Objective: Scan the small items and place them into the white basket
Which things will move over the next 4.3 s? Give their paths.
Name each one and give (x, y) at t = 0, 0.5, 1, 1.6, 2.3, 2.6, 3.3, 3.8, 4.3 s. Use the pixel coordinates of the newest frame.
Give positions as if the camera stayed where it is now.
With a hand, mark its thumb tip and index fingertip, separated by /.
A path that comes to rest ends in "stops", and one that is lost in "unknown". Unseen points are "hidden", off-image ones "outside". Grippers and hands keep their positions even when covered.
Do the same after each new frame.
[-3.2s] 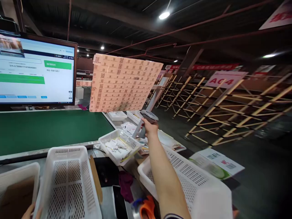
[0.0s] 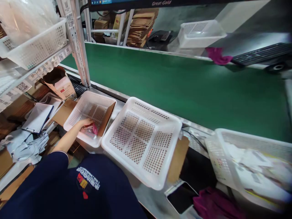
gray handheld barcode scanner: hidden hidden (135, 153) (168, 186) (168, 186) (159, 173) (161, 176) (163, 178) (152, 157)
white barcode label: hidden hidden (135, 125) (137, 152) hidden hidden hidden hidden hidden
flat brown cardboard with slits: (106, 119) (106, 119) (106, 113) (105, 104) (156, 140) stops
round pink packaged item: (94, 128) (94, 128) (94, 128) (94, 128) (95, 127) (111, 111) (141, 139) stops
slim pink and purple package: hidden hidden hidden (91, 133) (91, 133) (91, 133) (91, 133) (99, 120) (128, 121)
left hand: (97, 121)/(93, 124) (91, 120)/(90, 122) (131, 116)/(131, 118) (98, 95)/(100, 98) (92, 125)/(96, 125) (105, 114)/(106, 116) (101, 124)/(107, 121) (97, 118)/(98, 117) (126, 110)/(127, 115)

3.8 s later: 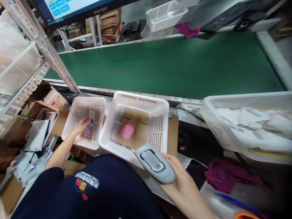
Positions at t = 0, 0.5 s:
gray handheld barcode scanner: (155, 163) (138, 146)
slim pink and purple package: (90, 123) (111, 118)
left hand: (90, 122)/(91, 121) (109, 107)/(114, 111)
right hand: (153, 168)/(151, 158) (143, 154)/(138, 143)

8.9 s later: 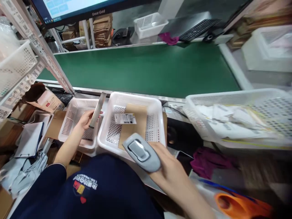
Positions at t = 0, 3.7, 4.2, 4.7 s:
gray handheld barcode scanner: (142, 153) (178, 188) hidden hidden
slim gray metallic packaged item: (97, 110) (139, 130) (128, 143) (133, 150)
left hand: (96, 108)/(101, 111) (137, 136)/(135, 135) (129, 139)/(130, 141) (134, 144)/(135, 148)
right hand: (149, 160)/(138, 146) (154, 136)/(148, 142) (132, 155)/(127, 160) (135, 154)/(134, 166)

